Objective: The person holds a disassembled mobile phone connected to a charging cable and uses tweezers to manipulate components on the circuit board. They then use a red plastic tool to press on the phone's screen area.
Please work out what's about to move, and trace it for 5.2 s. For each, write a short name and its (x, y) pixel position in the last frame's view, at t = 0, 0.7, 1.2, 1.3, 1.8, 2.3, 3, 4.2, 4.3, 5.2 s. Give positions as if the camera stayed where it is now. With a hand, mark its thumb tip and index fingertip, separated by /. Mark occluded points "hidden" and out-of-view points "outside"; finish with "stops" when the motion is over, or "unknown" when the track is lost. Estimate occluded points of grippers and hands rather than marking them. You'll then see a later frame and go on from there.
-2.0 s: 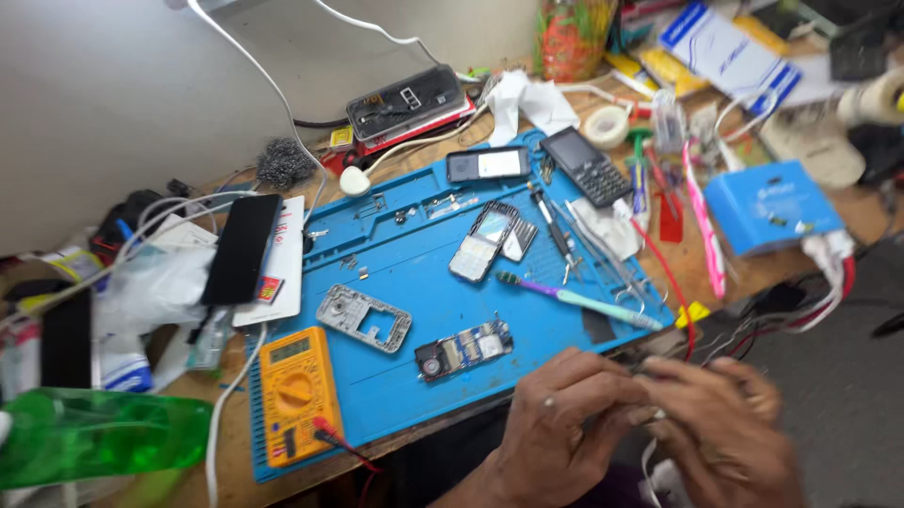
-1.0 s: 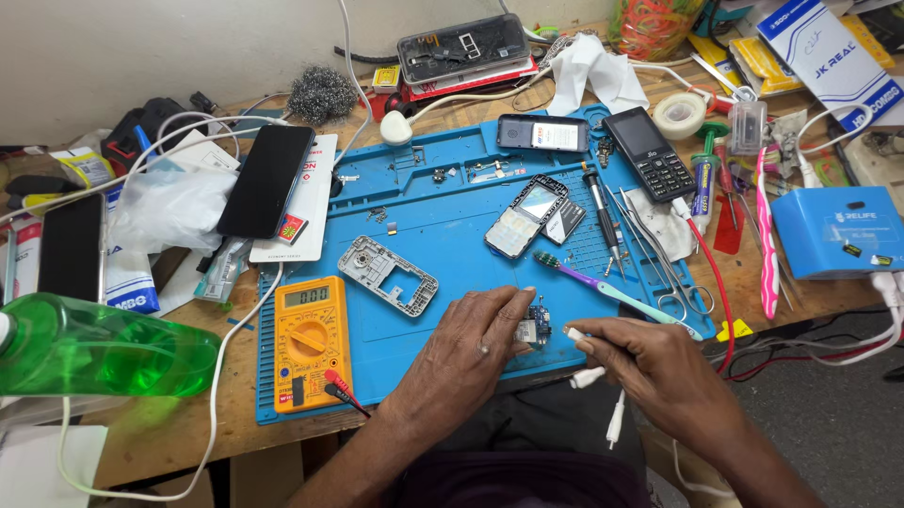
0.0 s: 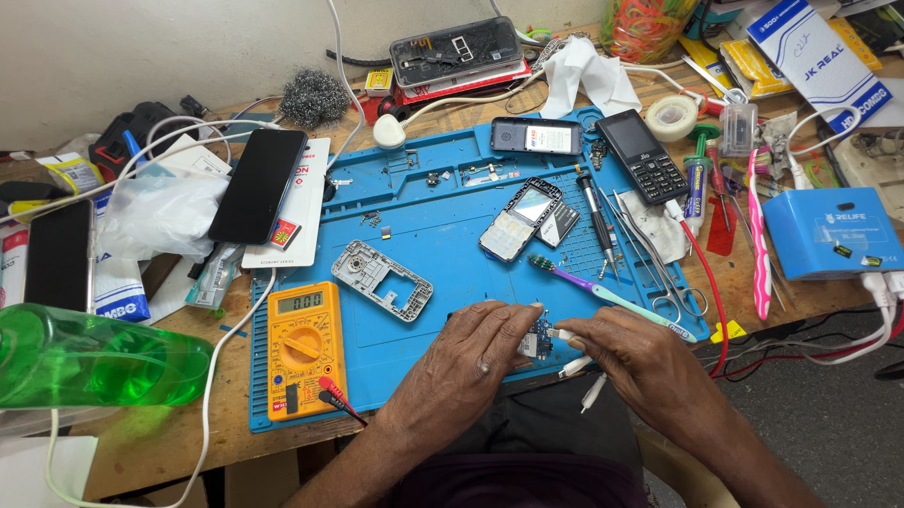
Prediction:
phone circuit board with screen: (525, 340) (517, 346) (516, 350) (511, 330) (511, 343) (488, 296) (494, 294) (494, 292) (494, 293) (497, 280)
white multi-head charging cable: (585, 373) (577, 380) (578, 382) (582, 375) (571, 422) (561, 405) (549, 408) (549, 411) (548, 412) (579, 451)
flat phone battery: (558, 224) (558, 224) (558, 224) (558, 224) (558, 224) (565, 226) (514, 298) (495, 304) (496, 305) (506, 303)
left hand: (527, 363)/(535, 305) (527, 370)/(529, 313) (523, 377)/(521, 304) (505, 380)/(478, 301) (493, 358)/(501, 320) (475, 293)/(485, 264) (481, 284)/(502, 267) (469, 285)/(502, 268) (476, 287)/(502, 269) (481, 296)/(505, 262)
right hand: (575, 352)/(559, 325) (571, 362)/(557, 335) (568, 357)/(558, 332) (576, 348)/(569, 328) (583, 396)/(568, 361) (556, 244)/(572, 199) (536, 282)/(523, 263) (506, 306)/(485, 273) (507, 306)/(486, 274) (511, 336)/(519, 291)

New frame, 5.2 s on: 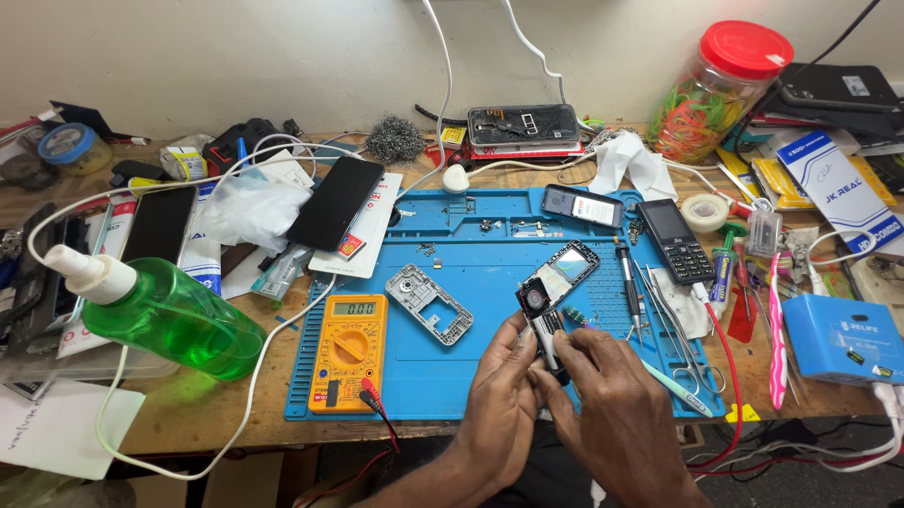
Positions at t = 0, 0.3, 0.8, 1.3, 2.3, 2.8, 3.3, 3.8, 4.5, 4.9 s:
phone circuit board with screen: (542, 322) (561, 316) (569, 304) (570, 307) (573, 330) (549, 350) (565, 365) (559, 363) (564, 355) (573, 366)
white multi-head charging cable: (597, 492) (603, 443) (574, 442) (575, 430) (555, 471) (534, 487) (541, 500) (536, 499) (538, 488) (542, 498)
flat phone battery: (551, 341) (581, 329) hidden hidden hidden hidden hidden hidden hidden hidden
left hand: (527, 333)/(548, 309) (542, 342)/(541, 305) (566, 327)/(548, 287) (552, 326)/(547, 304) (560, 348)/(561, 328) (539, 366)/(543, 348) (556, 384)/(562, 365) (552, 385)/(556, 363) (555, 379)/(556, 359) (569, 396)/(568, 370)
right hand: (545, 376)/(559, 337) (578, 351)/(579, 312) (584, 325)/(582, 290) (588, 324)/(587, 292) (583, 352)/(586, 310) (551, 370)/(550, 329) (566, 391)/(570, 338) (563, 391)/(564, 346) (562, 385)/(563, 341) (569, 388)/(573, 346)

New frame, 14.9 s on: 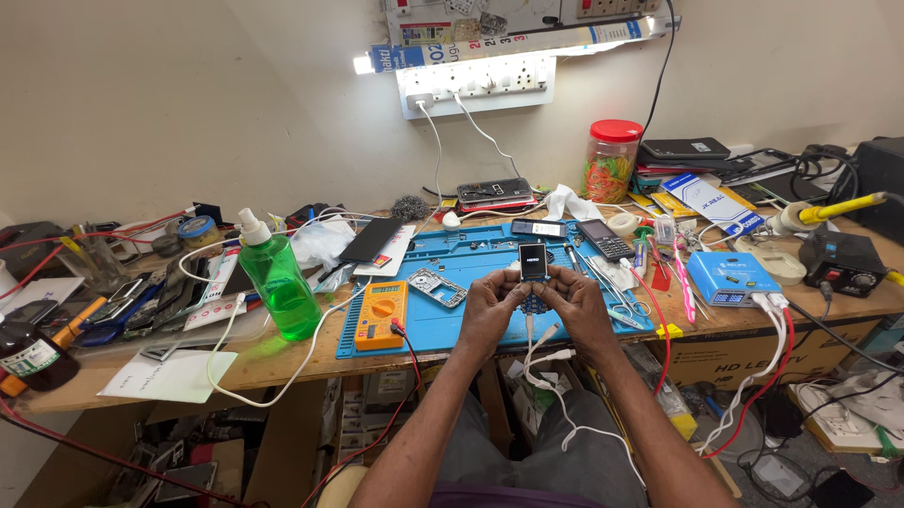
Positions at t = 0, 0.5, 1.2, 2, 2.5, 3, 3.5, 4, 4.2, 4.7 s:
left hand: (531, 287)/(531, 281) (517, 301)/(526, 303) (521, 310)/(525, 306) (535, 286)/(531, 278) (535, 289)/(533, 272) (519, 288)/(515, 262) (521, 289)/(519, 266) stops

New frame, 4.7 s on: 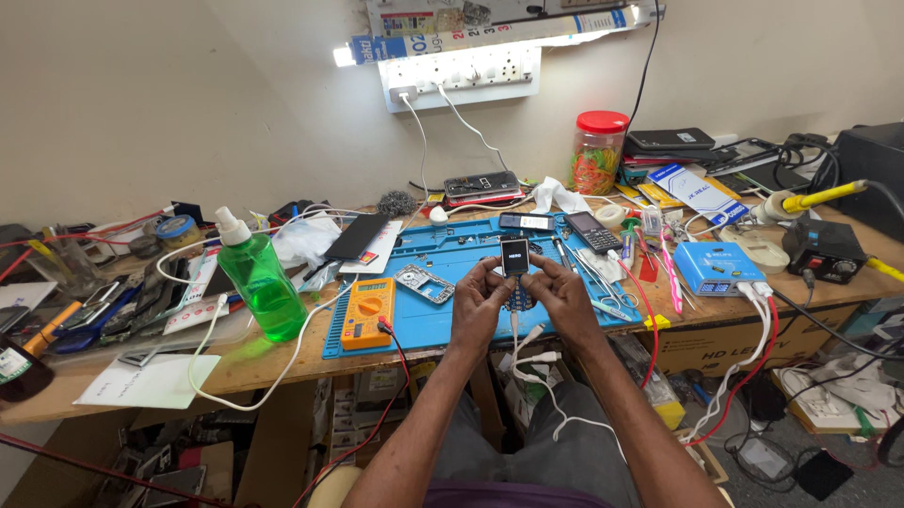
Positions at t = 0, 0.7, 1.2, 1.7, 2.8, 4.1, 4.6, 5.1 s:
phone circuit board with screen: (516, 271) (511, 268) (510, 265) (510, 265) (506, 265) (500, 260) stops
white multi-head charging cable: (518, 373) (513, 367) (505, 347) (503, 325) (497, 312) stops
long metal tweezers: (595, 278) (595, 278) (595, 278) (595, 278) (583, 273) (644, 266) (617, 328) (597, 345)
left hand: (515, 282)/(511, 261) (508, 275)/(505, 253) (505, 267)/(504, 254) (504, 262)/(503, 252) (503, 268)/(503, 264) (498, 262)/(497, 258) stops
right hand: (523, 280)/(523, 256) (529, 267)/(515, 253) (519, 280)/(518, 257) (518, 282)/(519, 261) (544, 240)/(551, 228) (610, 246)/(610, 234) (546, 285)/(552, 272) (526, 283)/(529, 271)

